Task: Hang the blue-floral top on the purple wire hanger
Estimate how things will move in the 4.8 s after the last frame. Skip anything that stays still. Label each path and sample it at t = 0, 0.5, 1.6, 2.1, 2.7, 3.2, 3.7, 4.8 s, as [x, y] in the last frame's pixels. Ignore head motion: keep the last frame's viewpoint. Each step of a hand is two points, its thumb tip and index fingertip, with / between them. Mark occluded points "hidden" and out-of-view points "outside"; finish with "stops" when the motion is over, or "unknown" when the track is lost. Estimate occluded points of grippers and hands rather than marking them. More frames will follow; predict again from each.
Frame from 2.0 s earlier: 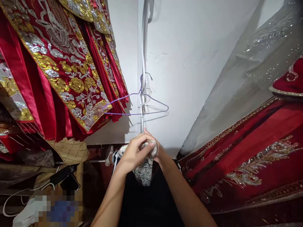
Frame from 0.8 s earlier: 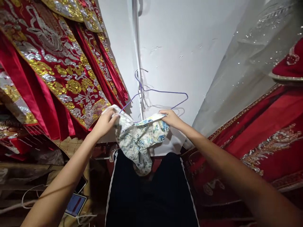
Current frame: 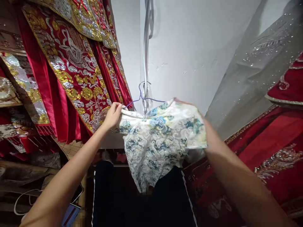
blue-floral top: [156, 140] [146, 144] [147, 144] [147, 139] [146, 145] [144, 144] [142, 145] [147, 143]
purple wire hanger: [149, 107] [146, 110] [155, 112] [146, 105] [146, 113] stops
left hand: [120, 106]/[122, 107] [121, 114]/[121, 115] unknown

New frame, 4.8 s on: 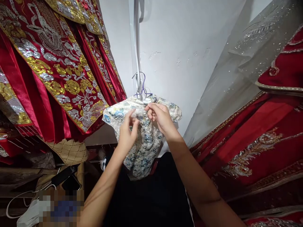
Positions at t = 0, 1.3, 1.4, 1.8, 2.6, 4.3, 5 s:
blue-floral top: [142, 136] [146, 155] [146, 160] [145, 146] [143, 139] [152, 128] [120, 154]
purple wire hanger: [142, 104] [142, 104] [142, 104] [142, 104] [150, 103] [152, 93] [126, 124]
left hand: [140, 123]/[138, 112] [136, 133]/[138, 132] [146, 134]/[148, 135] [137, 141]/[136, 146] [114, 108]/[117, 106] [123, 95]/[124, 88] [121, 103]/[129, 107]
right hand: [149, 104]/[146, 110] [154, 136]/[148, 142] [154, 134]/[140, 138] [152, 111]/[150, 107] [162, 122]/[156, 120] [189, 114]/[180, 114] [145, 124]/[141, 106]

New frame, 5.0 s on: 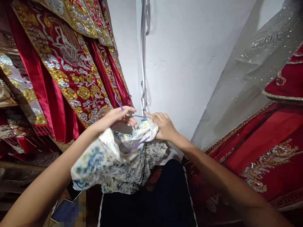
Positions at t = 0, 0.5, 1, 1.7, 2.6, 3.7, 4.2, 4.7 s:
blue-floral top: [123, 158] [143, 142] [137, 138] [135, 141] [141, 136] [149, 137] [149, 164] [140, 154]
purple wire hanger: [130, 129] [143, 108] [140, 110] stops
left hand: [127, 109]/[134, 113] [117, 130]/[123, 131] [133, 155]/[132, 146] unknown
right hand: [149, 129]/[145, 112] [162, 115]/[163, 99] [147, 145]/[147, 152] [148, 152]/[149, 158] [148, 108]/[145, 112] [151, 144]/[149, 149] [150, 141]/[139, 142] [150, 119]/[146, 116]

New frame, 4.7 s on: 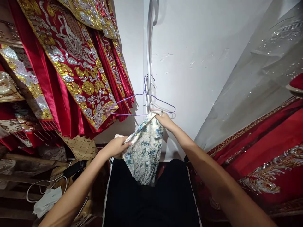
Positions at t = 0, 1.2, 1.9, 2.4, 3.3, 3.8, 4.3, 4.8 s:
blue-floral top: [144, 150] [146, 148] [157, 132] [153, 133] [128, 168] [145, 139] [143, 136] [148, 134]
purple wire hanger: [143, 105] [154, 106] [150, 101] [149, 104] [127, 126] [152, 107] [147, 103] [151, 107]
left hand: [132, 144]/[129, 147] [126, 111]/[130, 107] [122, 103]/[125, 101] [123, 103]/[125, 101] [138, 106]/[145, 104] [121, 120]/[128, 119] unknown
right hand: [155, 116]/[151, 112] [165, 122]/[159, 116] [180, 104]/[178, 105] [178, 114]/[168, 112] [149, 138]/[148, 116] [169, 120]/[175, 101] [167, 114]/[167, 96] [157, 145]/[157, 143]

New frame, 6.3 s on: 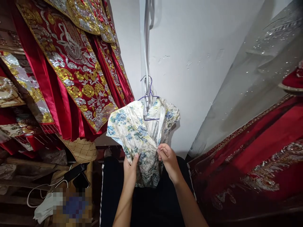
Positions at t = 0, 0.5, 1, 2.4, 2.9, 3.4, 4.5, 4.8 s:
blue-floral top: [143, 139] [152, 134] [151, 133] [149, 130] [153, 146] [149, 163] [151, 137] [146, 142]
purple wire hanger: [149, 107] [149, 107] [149, 107] [149, 107] [149, 107] [149, 107] [159, 105] [154, 110]
left hand: [138, 155]/[131, 149] [153, 155]/[154, 154] [153, 156]/[155, 158] [111, 106]/[113, 107] [127, 138]/[128, 138] [148, 138]/[149, 136] [120, 121]/[118, 124] [124, 107]/[129, 104]
right hand: [157, 150]/[158, 150] [154, 154]/[155, 154] [155, 148]/[159, 147] [156, 129]/[162, 131] [162, 146]/[159, 140] [146, 150]/[142, 143] [173, 122]/[171, 121] [167, 128]/[161, 125]

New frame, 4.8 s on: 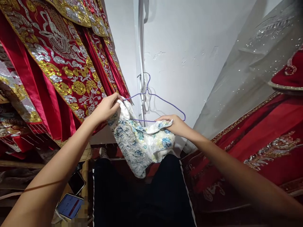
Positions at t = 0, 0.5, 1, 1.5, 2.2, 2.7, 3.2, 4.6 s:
blue-floral top: [141, 140] [152, 135] [148, 136] [153, 143] [120, 139] [142, 137] [135, 135] [144, 133]
purple wire hanger: [149, 107] [149, 102] [148, 105] [144, 106] [126, 102] [140, 104] stops
left hand: [118, 105]/[123, 102] [121, 99]/[118, 99] [120, 104]/[121, 106] [143, 101]/[140, 102] unknown
right hand: [162, 126]/[156, 123] [186, 99]/[180, 107] [186, 104]/[180, 110] [182, 139]/[178, 141] [147, 110]/[144, 90] [158, 122]/[157, 108] [145, 144]/[144, 147] [142, 108]/[141, 115]

